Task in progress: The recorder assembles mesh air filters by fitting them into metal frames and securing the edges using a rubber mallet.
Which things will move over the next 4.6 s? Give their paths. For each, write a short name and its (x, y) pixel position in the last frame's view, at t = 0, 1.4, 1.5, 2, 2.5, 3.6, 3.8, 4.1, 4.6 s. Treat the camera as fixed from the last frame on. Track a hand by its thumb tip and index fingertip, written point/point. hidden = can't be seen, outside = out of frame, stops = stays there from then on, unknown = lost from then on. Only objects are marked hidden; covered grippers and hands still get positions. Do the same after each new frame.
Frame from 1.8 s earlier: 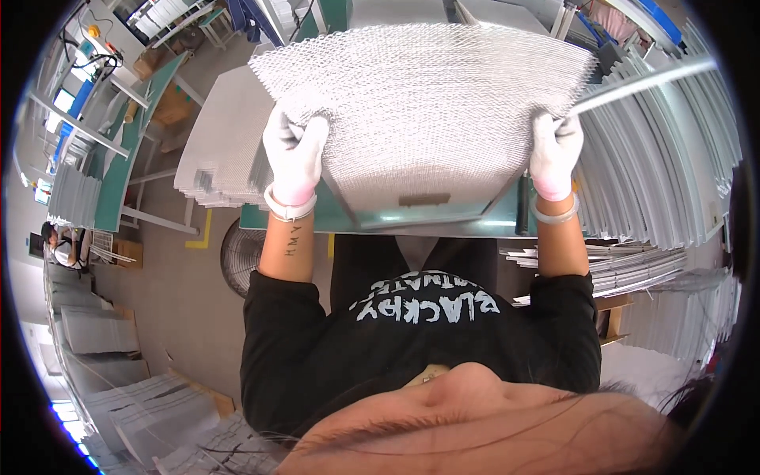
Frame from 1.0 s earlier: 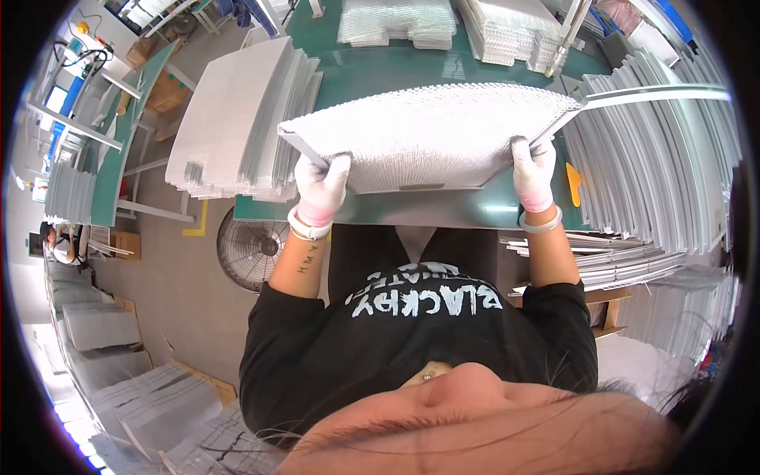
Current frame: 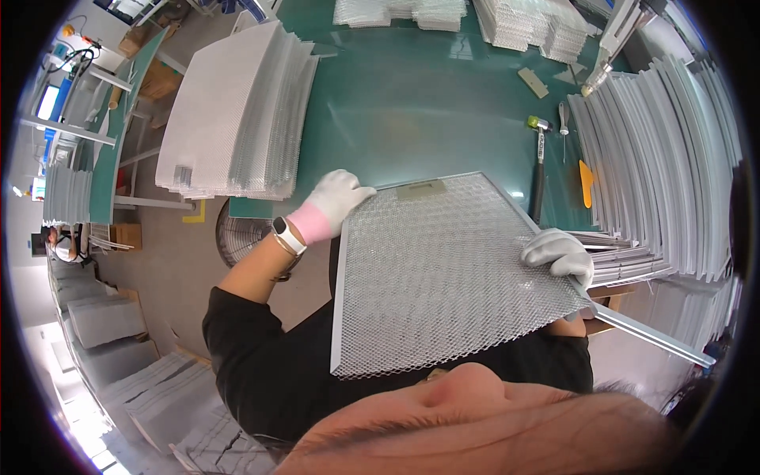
metal-framed mesh filter: (442, 275) (436, 229) (443, 207) (423, 147) (413, 145) (415, 141) (417, 144) (416, 160) (401, 164)
left hand: (358, 210)/(378, 196) (263, 281)/(341, 232) (286, 263)/(326, 214) (293, 145)/(289, 137) (290, 121)/(280, 130) (307, 113)/(301, 95) (302, 110)/(296, 93) (307, 125)/(299, 112) (309, 123)/(253, 100)
right hand: (557, 287)/(555, 269) (562, 193)/(560, 184) (567, 164)/(560, 153) (547, 103)/(539, 97) (548, 96)/(559, 35) (559, 102)/(519, 56) (581, 115)/(546, 62) (558, 130)/(509, 51) (482, 125)/(432, 106)

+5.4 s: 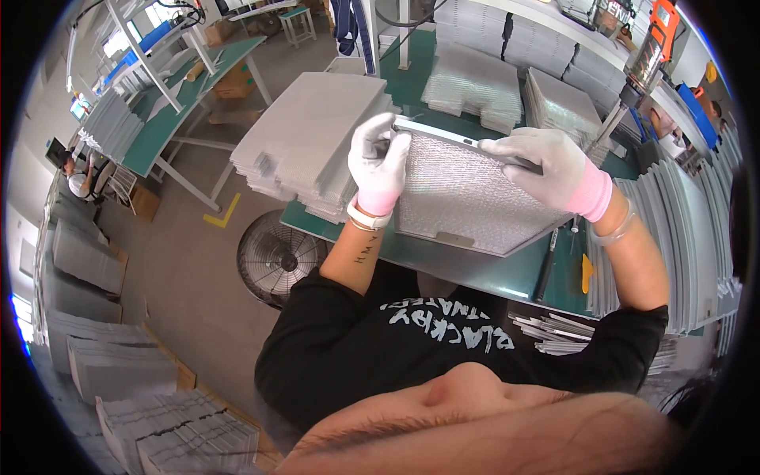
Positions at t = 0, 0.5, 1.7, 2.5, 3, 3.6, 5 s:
metal-framed mesh filter: (465, 192) (473, 192) (464, 168) (436, 182) (445, 215) (437, 226) (432, 230)
rubber mallet with yellow-green tip: (550, 255) (550, 255) (652, 235) (549, 249) (553, 233) (549, 253) (508, 195)
left hand: (404, 136)/(389, 117) (389, 129)/(388, 107) (562, 205)/(575, 154) (342, 102)/(370, 111) (358, 114)/(374, 121) (365, 152)/(381, 153) (359, 159)/(373, 162)
right hand: (517, 170)/(488, 145) (567, 207)/(571, 189) (636, 293)/(657, 261) (544, 268)/(562, 247) (558, 255)/(545, 240) (546, 291)/(557, 273) (511, 222)/(513, 198)

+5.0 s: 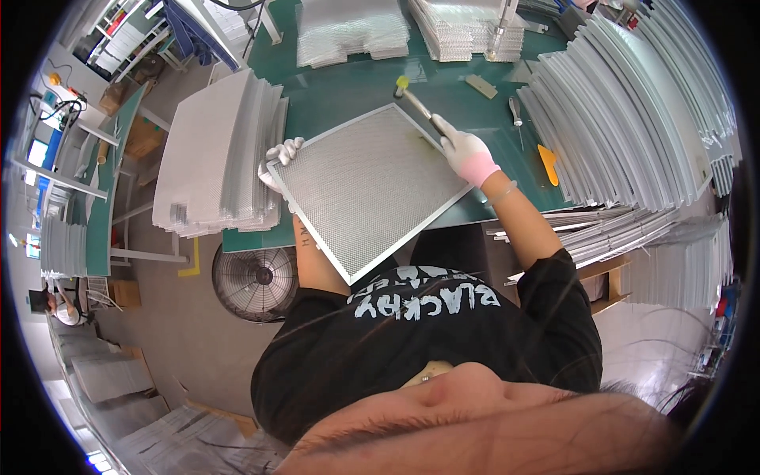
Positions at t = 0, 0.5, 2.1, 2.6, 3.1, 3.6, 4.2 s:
metal-framed mesh filter: (368, 186) (373, 186) (672, 105) (660, 98) stops
rubber mallet with yellow-green tip: (430, 116) (435, 111) (481, 140) stops
notched mesh sheet: (199, 148) (199, 148) (198, 148) (199, 147) (357, 118) (376, 144) (379, 143)
notched mesh sheet: (353, 24) (353, 24) (353, 24) (353, 24) (353, 24) (353, 24) outside
left hand: (261, 157)/(272, 155) (266, 153)/(278, 153) (220, 195)/(189, 191) (188, 189)/(167, 187) (371, 234)/(333, 201) (364, 201)/(342, 166) (353, 186)/(338, 161)
right hand: (444, 143)/(436, 118) (449, 135)/(443, 113) (719, 192)/(720, 179) (708, 177)/(709, 175) (492, 183)/(492, 160) (401, 53)/(408, 38) outside

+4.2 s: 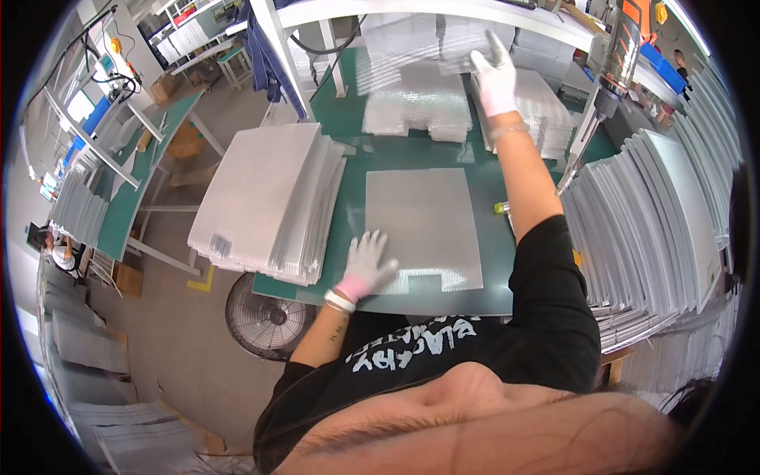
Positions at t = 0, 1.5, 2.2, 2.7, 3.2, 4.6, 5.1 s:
notched mesh sheet: (427, 57) (415, 228) (422, 225) (422, 225) (422, 225) hidden hidden
notched mesh sheet: (532, 100) (532, 100) (513, 92) (413, 160) (416, 218) (414, 257) (422, 258)
small beige latch plate: (521, 179) (521, 179) (521, 179) (521, 179) (521, 179) (502, 200) (433, 328)
left hand: (388, 262)/(376, 236) (383, 285)/(372, 265) (378, 283)/(359, 252) (403, 256)/(409, 230) (386, 261)/(354, 226) (396, 340)/(403, 343) (405, 319)/(412, 320)
right hand: (463, 54)/(476, 34) (461, 273)/(468, 247) (499, 109)/(516, 101) (431, 270)/(457, 221) (476, 262)/(489, 226) (499, 212)/(502, 206) (435, 328)/(425, 327)

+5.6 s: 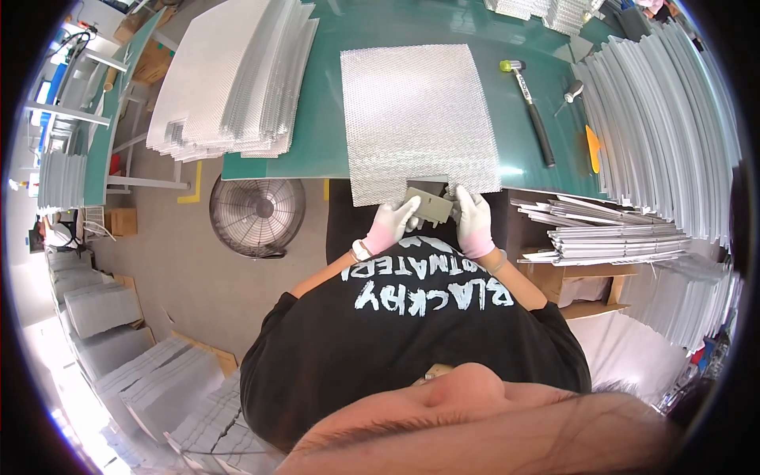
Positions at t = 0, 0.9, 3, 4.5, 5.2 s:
notched mesh sheet: (418, 122) (431, 143) (419, 81) (419, 81) (407, 62)
small beige latch plate: (429, 207) (463, 219) (423, 135) (423, 135) (393, 110)
bendable aluminum frame strip: hidden hidden (442, 197) (482, 192) (481, 186)
left hand: (417, 199)/(422, 208) (471, 199)/(484, 167) (265, 180)/(307, 170) (437, 156)/(441, 153) (459, 135)/(457, 125)
right hand: (459, 187)/(451, 194) (475, 215)/(479, 199) (583, 224)/(564, 206) (473, 111)/(480, 109) (485, 165)/(491, 138)

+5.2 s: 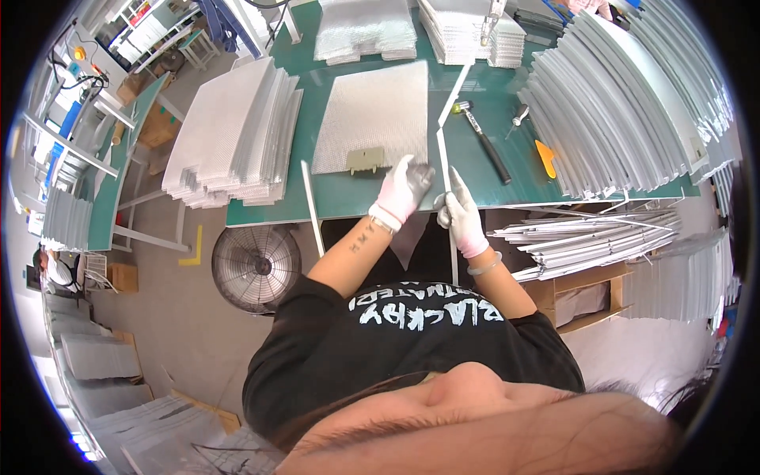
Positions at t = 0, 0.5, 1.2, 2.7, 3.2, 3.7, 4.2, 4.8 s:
notched mesh sheet: (375, 119) (376, 112) (365, 126) (350, 10) outside (376, 53) (383, 83) (384, 109)
small beige latch plate: (366, 158) (372, 149) (374, 163) (363, 103) (380, 74) (382, 120) (385, 134) (376, 129)
bendable aluminum frame strip: (450, 214) (448, 213) (459, 218) (467, 167) (460, 127) (456, 130) (456, 130) (454, 117)
left hand: (425, 174)/(423, 167) (421, 146)/(426, 142) (413, 170)/(425, 161) (252, 137)/(242, 108) (307, 98)/(303, 88) (302, 100)/(297, 85) (319, 120)/(316, 113) (297, 106)/(298, 94)
right hand: (449, 194)/(452, 171) (444, 202)/(447, 176) (422, 138)/(425, 141) (471, 86)/(471, 65) (466, 77)/(463, 70) (469, 71)/(471, 66) (460, 89)/(459, 83) (466, 81)/(463, 82)

